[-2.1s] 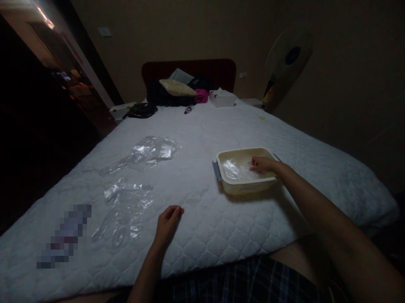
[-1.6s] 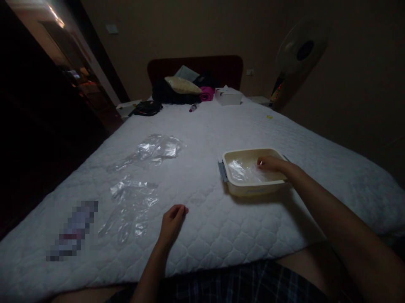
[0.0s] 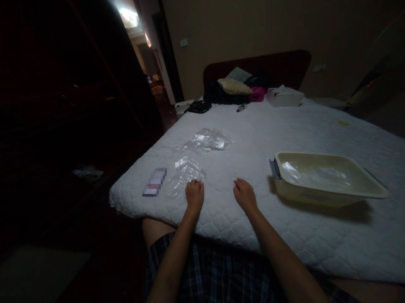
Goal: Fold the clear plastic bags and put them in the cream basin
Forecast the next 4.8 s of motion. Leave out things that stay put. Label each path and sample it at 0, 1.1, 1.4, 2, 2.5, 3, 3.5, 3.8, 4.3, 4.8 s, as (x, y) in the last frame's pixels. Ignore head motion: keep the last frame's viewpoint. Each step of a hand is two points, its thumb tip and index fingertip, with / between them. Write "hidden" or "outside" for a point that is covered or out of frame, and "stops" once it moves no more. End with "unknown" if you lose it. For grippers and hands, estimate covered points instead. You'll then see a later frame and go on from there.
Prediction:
clear plastic glove-shaped bag: (186, 178) (225, 188) (229, 194) (229, 195) (233, 194) (232, 197) (231, 199) (230, 202) (228, 205) (227, 204)
left hand: (202, 184)/(202, 183) (211, 178)/(211, 181) (212, 182)/(213, 184) (215, 185)/(215, 185) (213, 185)/(215, 189) (214, 185)/(217, 190) (214, 184)/(218, 191) (213, 184)/(219, 189) (217, 188)/(219, 189) (209, 182)/(211, 183)
right hand: (236, 186)/(233, 181) (236, 187)/(234, 184) (254, 179)/(248, 180) (248, 186)/(245, 184) (247, 187)/(246, 184) (247, 185)/(247, 184) (247, 184)/(245, 184) (244, 188)/(242, 187) (242, 194)/(238, 184) (243, 189)/(239, 183)

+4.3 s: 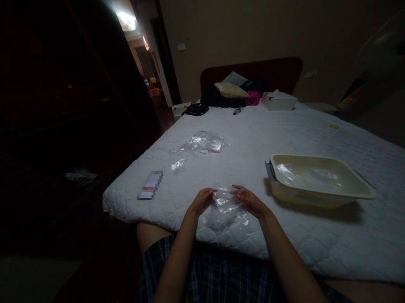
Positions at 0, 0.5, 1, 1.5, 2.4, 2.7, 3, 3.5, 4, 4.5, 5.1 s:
clear plastic glove-shaped bag: (225, 208) (224, 207) (222, 212) (223, 213) (227, 212) (225, 207) (230, 206) (235, 202) (228, 200) stops
left hand: (214, 190)/(216, 191) (205, 184)/(208, 186) (209, 189)/(212, 187) (211, 187)/(214, 188) (212, 188)/(215, 188) (211, 187)/(214, 186) (212, 186)/(215, 186) (213, 183)/(216, 182) (214, 184)/(213, 188) (210, 186)/(211, 182) (212, 186)/(216, 185)
right hand: (238, 196)/(234, 186) (240, 191)/(236, 185) (241, 189)/(233, 187) (238, 192)/(233, 191) (242, 188)/(237, 184) (240, 187)/(238, 185) (242, 185)/(240, 181) (246, 180)/(243, 171) (239, 182)/(238, 174) (239, 180)/(236, 178) (241, 181)/(239, 180)

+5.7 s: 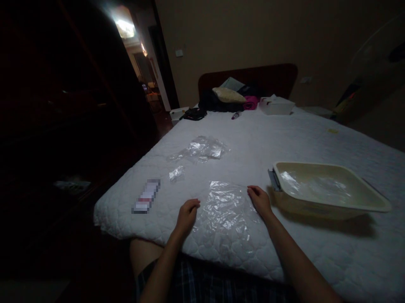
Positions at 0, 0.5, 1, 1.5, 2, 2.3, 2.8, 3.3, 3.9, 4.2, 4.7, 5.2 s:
clear plastic glove-shaped bag: (228, 215) (228, 215) (223, 211) (223, 211) (224, 211) (224, 211) (221, 210) (221, 210) (221, 215) (220, 215) (223, 215) (224, 214)
left hand: (194, 208)/(200, 206) (194, 208)/(200, 207) (194, 207)/(199, 206) (193, 207)/(198, 206) (193, 207)/(198, 206) (193, 207)/(198, 206) (196, 210)/(202, 208) (201, 213)/(203, 211) (203, 210)/(202, 212) stops
right hand: (249, 189)/(247, 188) (228, 202)/(224, 200) (195, 239)/(196, 235) (193, 235)/(192, 234) (194, 232)/(194, 235) (195, 230)/(195, 234) (200, 217)/(195, 217) (208, 204)/(207, 203) (213, 200)/(212, 199) (211, 201)/(212, 200) (216, 206)/(213, 204) (216, 203)/(214, 203)

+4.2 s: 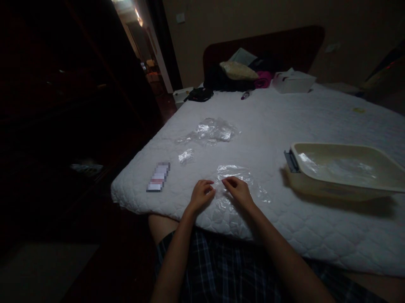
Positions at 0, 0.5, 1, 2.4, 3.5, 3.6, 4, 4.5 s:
left hand: (214, 191)/(214, 193) (215, 190)/(215, 190) (215, 191)/(215, 190) (214, 191)/(215, 187) (220, 203)/(222, 201) (220, 202)/(222, 201) (221, 199)/(222, 201) (221, 197)/(222, 199)
right hand: (223, 181)/(224, 181) (227, 186)/(224, 185) (227, 184)/(225, 184) (219, 219)/(219, 221) (229, 194)/(226, 194) (230, 191)/(227, 190) (229, 187)/(226, 186) (230, 184)/(227, 184)

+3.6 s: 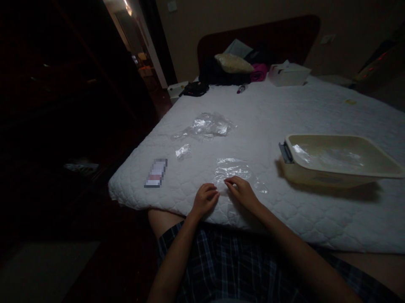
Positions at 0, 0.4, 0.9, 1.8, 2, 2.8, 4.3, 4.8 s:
left hand: (218, 195)/(219, 193) (218, 192)/(219, 193) (218, 189)/(219, 192) (217, 192)/(221, 190) (217, 192)/(221, 190) (217, 193)/(221, 190) (224, 202)/(228, 200) (224, 202)/(228, 201)
right hand: (226, 184)/(224, 183) (226, 180)/(223, 179) (227, 177)/(224, 177) (225, 180)/(224, 181) (228, 178)/(224, 176) (235, 220)/(229, 219) (232, 182)/(228, 179) (230, 181)/(228, 181)

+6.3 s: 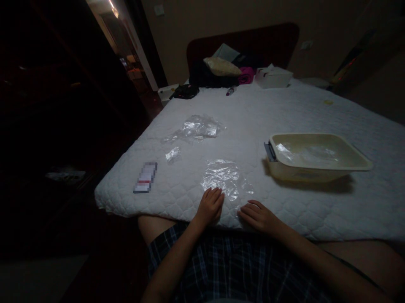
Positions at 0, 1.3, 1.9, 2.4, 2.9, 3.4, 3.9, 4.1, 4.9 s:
right hand: (246, 217)/(238, 215) (233, 188)/(228, 188) (223, 180)/(220, 176) (222, 182)/(221, 181) (226, 180)/(223, 178) (258, 193)/(252, 189) (254, 192)/(249, 189) (250, 184)/(244, 181) (232, 178)/(227, 174)

